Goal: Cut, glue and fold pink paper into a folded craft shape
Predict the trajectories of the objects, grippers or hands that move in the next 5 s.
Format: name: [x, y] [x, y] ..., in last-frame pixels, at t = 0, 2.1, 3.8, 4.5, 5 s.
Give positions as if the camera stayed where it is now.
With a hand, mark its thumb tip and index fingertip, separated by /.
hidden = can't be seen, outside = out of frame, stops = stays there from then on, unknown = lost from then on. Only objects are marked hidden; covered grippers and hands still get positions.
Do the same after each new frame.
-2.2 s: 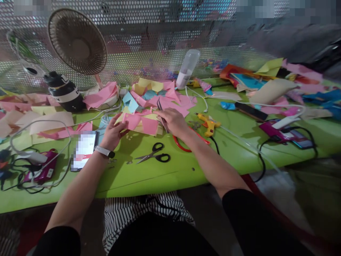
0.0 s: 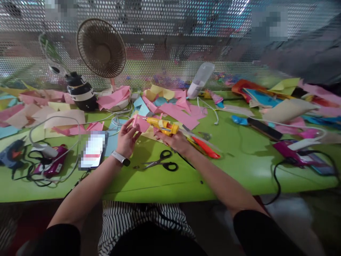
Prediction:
yellow hot glue gun: [165, 127] hidden [166, 131] [207, 130] [213, 130]

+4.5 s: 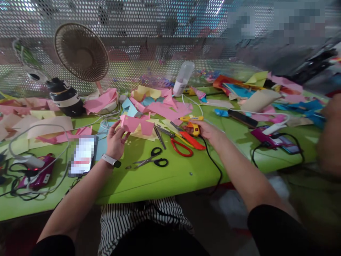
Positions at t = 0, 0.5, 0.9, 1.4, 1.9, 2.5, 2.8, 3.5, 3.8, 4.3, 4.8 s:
metal tweezers: [160, 137] [160, 137] [160, 137] [160, 137] [160, 137] [154, 133] [160, 137] [161, 133] [147, 137] [150, 137] [147, 140]
yellow hot glue gun: [192, 126] [198, 126] [202, 125] [204, 129] stops
left hand: [125, 126]/[120, 123] [124, 126]/[118, 122] [123, 125]/[118, 122] [121, 124]/[115, 120] [120, 124]/[113, 120] [120, 126]/[115, 122] [118, 126]/[113, 124] [120, 127]/[115, 123] stops

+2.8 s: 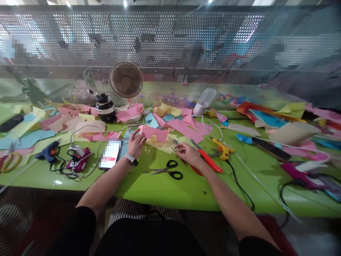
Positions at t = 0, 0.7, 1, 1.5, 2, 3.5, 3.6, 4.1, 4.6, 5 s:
metal tweezers: [178, 150] [180, 145] [167, 147] [170, 148] [167, 150] stops
right hand: [176, 153]/[175, 148] [169, 147]/[171, 150] [158, 150]/[161, 155] [159, 149]/[158, 149] [156, 151]/[155, 150] stops

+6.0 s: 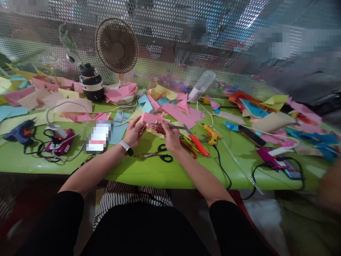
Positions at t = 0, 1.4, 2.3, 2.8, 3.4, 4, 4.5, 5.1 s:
metal tweezers: [169, 127] [175, 123] stops

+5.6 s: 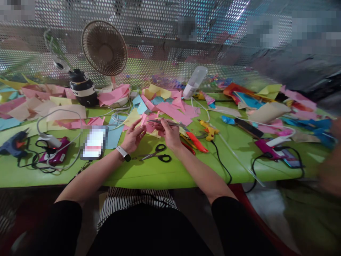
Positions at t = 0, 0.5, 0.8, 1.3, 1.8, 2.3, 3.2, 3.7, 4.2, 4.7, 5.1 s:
pink folded paper craft: [152, 124] [152, 124] [154, 125] [150, 129] [150, 129] [152, 130] [155, 127] [142, 117] [139, 117] stops
metal tweezers: [169, 123] [169, 124] [168, 127] [164, 130] [164, 130] [166, 129] [169, 126] [178, 130] [153, 137] [149, 138] [154, 138]
left hand: [144, 126]/[141, 120] [143, 126]/[140, 119] [143, 126]/[140, 119] [146, 126]/[140, 118] [146, 126]/[139, 116] [140, 121]/[139, 117] [140, 118]/[143, 125] [126, 114]/[127, 116] [122, 113]/[123, 117] stops
right hand: [161, 119]/[157, 120] [163, 118]/[159, 119] [158, 122]/[157, 117] [153, 126]/[151, 124] [153, 126]/[151, 124] [156, 126]/[153, 123] [159, 122]/[155, 120] [178, 123]/[165, 112] [144, 139]/[142, 136] [144, 142]/[141, 138] [146, 139]/[142, 135]

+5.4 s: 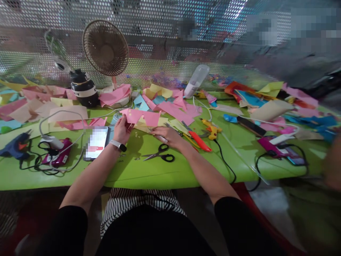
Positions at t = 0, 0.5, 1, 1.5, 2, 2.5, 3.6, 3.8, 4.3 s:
pink folded paper craft: [141, 117] [142, 118] [144, 121] [146, 122] [146, 122] [147, 123] [143, 120] stops
metal tweezers: [159, 137] [158, 128] [157, 129] [158, 128] [159, 130] [157, 133] [156, 143] [148, 140] [148, 140]
left hand: [126, 113]/[126, 117] [126, 117]/[127, 119] [131, 119]/[131, 122] [133, 119]/[133, 122] [132, 120]/[133, 122] [133, 119]/[133, 121] [131, 118]/[131, 121] [133, 117]/[132, 120] [134, 116]/[132, 118]
right hand: [153, 136]/[148, 135] [147, 129]/[146, 129] [147, 129]/[147, 130] [146, 129]/[146, 129] [149, 131]/[148, 131] [148, 136]/[146, 134] [159, 146]/[147, 143] [169, 136]/[159, 129] [206, 129]/[214, 131]

